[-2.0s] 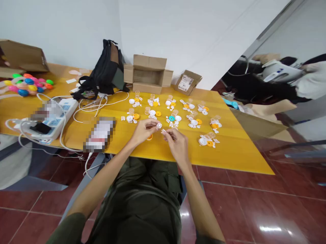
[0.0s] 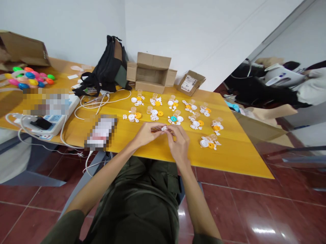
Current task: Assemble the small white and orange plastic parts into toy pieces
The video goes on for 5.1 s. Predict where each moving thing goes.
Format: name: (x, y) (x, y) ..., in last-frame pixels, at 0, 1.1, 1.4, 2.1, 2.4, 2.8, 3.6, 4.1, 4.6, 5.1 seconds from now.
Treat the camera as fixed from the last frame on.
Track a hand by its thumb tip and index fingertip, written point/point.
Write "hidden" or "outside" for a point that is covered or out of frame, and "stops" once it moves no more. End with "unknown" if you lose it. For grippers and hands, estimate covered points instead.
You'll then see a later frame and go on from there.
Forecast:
white patterned toy figure: (164, 128) (165, 129) (166, 129) (166, 129) (162, 130) (156, 133) (154, 134) (153, 134) stops
left hand: (165, 133)/(167, 127) (164, 133)/(169, 129) (164, 133)/(170, 129) (161, 130)/(162, 125) (152, 140)/(152, 130) (152, 141)/(152, 137) (153, 140)/(153, 138) (153, 141)/(152, 139) (152, 140)/(151, 139) (150, 140)/(153, 136)
right hand: (167, 130)/(162, 130) (166, 131)/(163, 129) (166, 131)/(165, 131) (164, 129)/(166, 130) (160, 131)/(162, 131) (154, 134)/(154, 134) (154, 135)/(150, 137) (153, 135)/(148, 141) (153, 134)/(150, 141) (157, 136)/(152, 138)

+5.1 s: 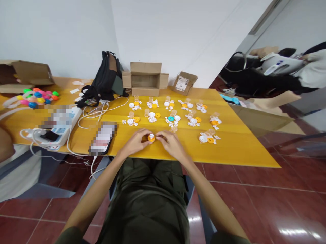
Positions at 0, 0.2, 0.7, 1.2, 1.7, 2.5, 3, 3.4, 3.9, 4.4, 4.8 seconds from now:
right hand: (157, 138)/(153, 140) (155, 140)/(152, 139) (153, 139)/(154, 134) (154, 141)/(154, 138) (154, 142)/(153, 138) (154, 139)/(152, 136) (154, 138)/(153, 135) (155, 137)/(154, 136) (156, 136)/(152, 135) (157, 141)/(149, 133) (154, 137)/(154, 136)

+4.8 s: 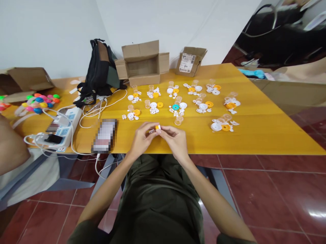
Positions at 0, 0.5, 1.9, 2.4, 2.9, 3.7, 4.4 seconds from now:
right hand: (155, 131)/(156, 129) (161, 127)/(162, 128) stops

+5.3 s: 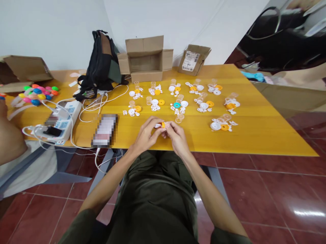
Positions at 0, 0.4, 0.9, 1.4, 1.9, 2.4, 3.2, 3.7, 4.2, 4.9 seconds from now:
orange plastic disc: (164, 125) hidden hidden hidden hidden (171, 124) (170, 124) (169, 123) (163, 125) (165, 125)
white patterned toy figure: (158, 125) hidden hidden hidden hidden (165, 122) (165, 123) (163, 124) (157, 124) (153, 123)
left hand: (164, 128)/(165, 125) (166, 125)/(167, 125) (171, 120)/(166, 127) (175, 122)/(169, 130) (167, 114)/(160, 125) (166, 124)/(165, 125) (173, 127)/(170, 126) (171, 127)/(169, 125) (162, 124)/(162, 127) (156, 122)/(157, 126)
right hand: (165, 123)/(163, 131) (169, 122)/(166, 130) (170, 120)/(166, 128) (175, 117)/(172, 127) (168, 119)/(166, 126) (172, 120)/(170, 124) (173, 121)/(173, 128) (172, 121)/(172, 128) (163, 125)/(161, 123) (166, 124)/(165, 122)

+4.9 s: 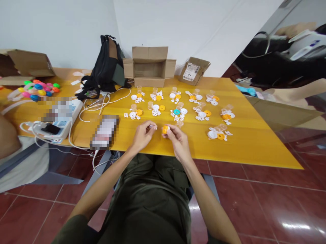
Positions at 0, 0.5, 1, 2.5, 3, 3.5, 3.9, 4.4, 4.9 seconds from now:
white plastic disc: (168, 129) hidden hidden (170, 127) (167, 130) (167, 130) (165, 129) (163, 136) (164, 138)
small white plastic peg: hidden hidden hidden (174, 136) (174, 136) (174, 136) (174, 136) (174, 136) (177, 143)
left hand: (155, 126)/(156, 130) (159, 130)/(162, 123) (168, 130)/(170, 125) (156, 127)/(159, 124) (165, 129)/(168, 127) (168, 129)/(169, 127) (167, 132)/(169, 129) (165, 140)/(168, 135) (166, 142)/(168, 136)
right hand: (165, 129)/(165, 127) (171, 125)/(166, 126) (170, 127)/(167, 129) (169, 125)/(170, 125) (167, 126)/(168, 128) (166, 126)/(167, 128) (169, 123)/(168, 128) (171, 132)/(173, 129) (175, 144)/(173, 145)

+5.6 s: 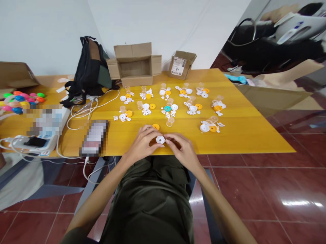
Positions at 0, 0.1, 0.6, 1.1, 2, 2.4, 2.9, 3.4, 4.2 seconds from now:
right hand: (166, 140)/(162, 140) (166, 140)/(161, 141) (166, 141)/(160, 143) (165, 145)/(158, 146) (164, 140)/(164, 144) (165, 139)/(162, 144) (165, 140)/(162, 144) (165, 139)/(162, 143) (164, 141)/(158, 144)

